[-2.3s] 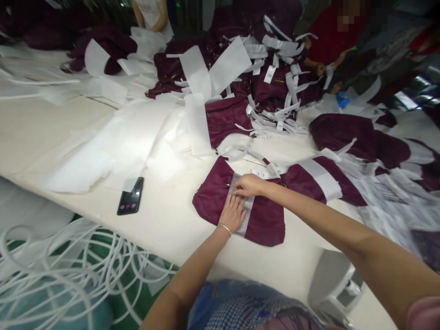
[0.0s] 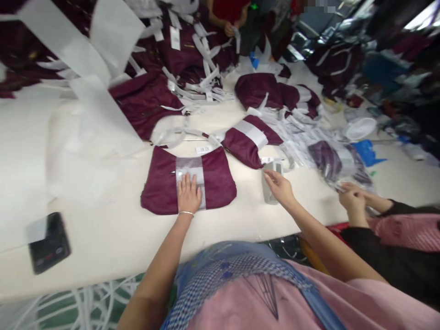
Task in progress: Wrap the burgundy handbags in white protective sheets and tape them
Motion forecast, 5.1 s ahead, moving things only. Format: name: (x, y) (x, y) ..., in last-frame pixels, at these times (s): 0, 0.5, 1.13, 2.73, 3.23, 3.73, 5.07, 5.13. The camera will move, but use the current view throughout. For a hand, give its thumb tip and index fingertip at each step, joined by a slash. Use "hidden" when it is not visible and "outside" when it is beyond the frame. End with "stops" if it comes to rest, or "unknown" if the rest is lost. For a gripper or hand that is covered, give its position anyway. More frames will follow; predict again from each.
right hand: (265, 177)/(264, 173) (290, 189)/(289, 188) (294, 185)/(291, 185) (296, 205)/(292, 207) (288, 208)/(286, 205) (287, 208)/(285, 207) (288, 210)/(283, 211) (287, 212)/(282, 212)

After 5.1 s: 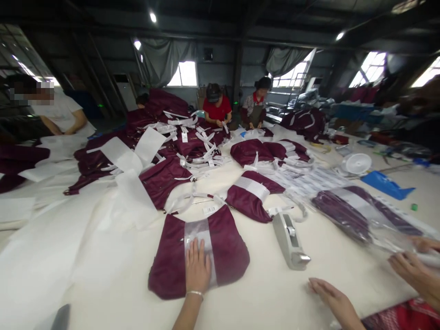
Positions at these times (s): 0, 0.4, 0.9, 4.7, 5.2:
left hand: (206, 254)/(203, 239) (206, 254)/(202, 238) (206, 254)/(198, 239) outside unknown
right hand: (313, 277)/(309, 279) (238, 245)/(236, 245) (204, 238)/(202, 239) unknown

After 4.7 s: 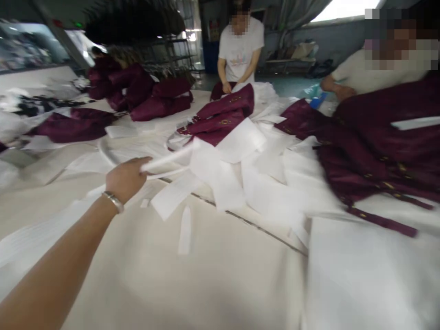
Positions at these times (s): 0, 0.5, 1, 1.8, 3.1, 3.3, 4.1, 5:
white foam tube: (155, 165) (263, 264) hidden hidden hidden hidden hidden hidden
white foam tube: (158, 175) (275, 232) hidden hidden hidden hidden hidden hidden

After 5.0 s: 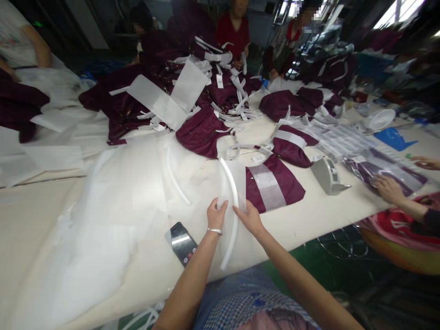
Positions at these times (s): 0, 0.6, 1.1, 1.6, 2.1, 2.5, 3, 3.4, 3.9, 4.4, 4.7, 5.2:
white foam tube: (236, 211) (262, 194) (317, 179) (353, 197) (343, 205) (343, 202) (343, 208) (338, 210) (341, 212) (342, 214) (347, 207) (331, 204)
white protective sheet: (225, 204) (264, 195) (307, 170) (343, 196) (339, 205) (338, 202) (338, 209) (335, 210) (341, 212) (342, 214) (347, 207) (336, 205)
left hand: (229, 201)/(226, 200) (259, 188)/(258, 185) unknown
right hand: (235, 206)/(237, 198) (283, 195)/(275, 186) (314, 179)/(309, 165) (353, 201)/(341, 188) (326, 203)/(316, 195) (323, 202)/(314, 195) (329, 209)/(318, 203) (319, 216)/(310, 209) (312, 204)/(305, 200) (310, 208)/(305, 205) (321, 204)/(313, 200) (305, 198)/(300, 197)

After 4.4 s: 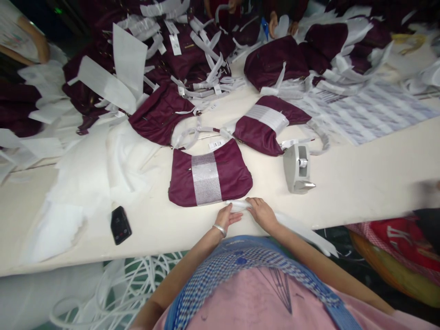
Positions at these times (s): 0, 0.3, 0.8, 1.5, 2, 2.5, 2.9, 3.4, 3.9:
burgundy handbag with white band: (208, 176) (209, 176) (208, 175) (209, 176) (209, 177) (209, 176) (210, 176) (206, 175) (300, 113)
white foam tube: (282, 219) (286, 213) (271, 206) (254, 200) (254, 200) (249, 199) (246, 199) (223, 200) (211, 202)
white protective sheet: (282, 219) (286, 213) (276, 209) (263, 203) (263, 204) (257, 201) (254, 200) (226, 200) (214, 203)
left hand: (232, 204)/(236, 207) (230, 202)/(231, 196) (229, 197)/(231, 193) (220, 200)/(224, 196) (187, 203)/(188, 205) (195, 202)/(194, 197) (199, 203)/(196, 204) (184, 202)/(185, 205) (170, 204)/(169, 200)
right hand: (249, 207)/(246, 202) (259, 205)/(254, 198) (244, 196)/(242, 193) (227, 197)/(228, 199) (232, 197)/(227, 197) (225, 196)/(224, 199) (221, 195)/(223, 200) (230, 201)/(232, 198) (238, 200)/(238, 196)

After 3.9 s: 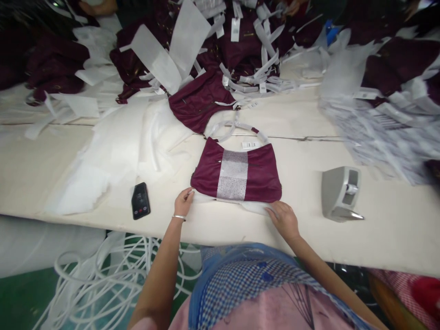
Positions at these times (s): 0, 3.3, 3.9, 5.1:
burgundy handbag: (201, 101) (204, 106) (183, 68) (231, 183)
left hand: (194, 193)/(193, 189) (184, 91)/(183, 91) (141, 45)/(144, 61) (202, 196)/(214, 193)

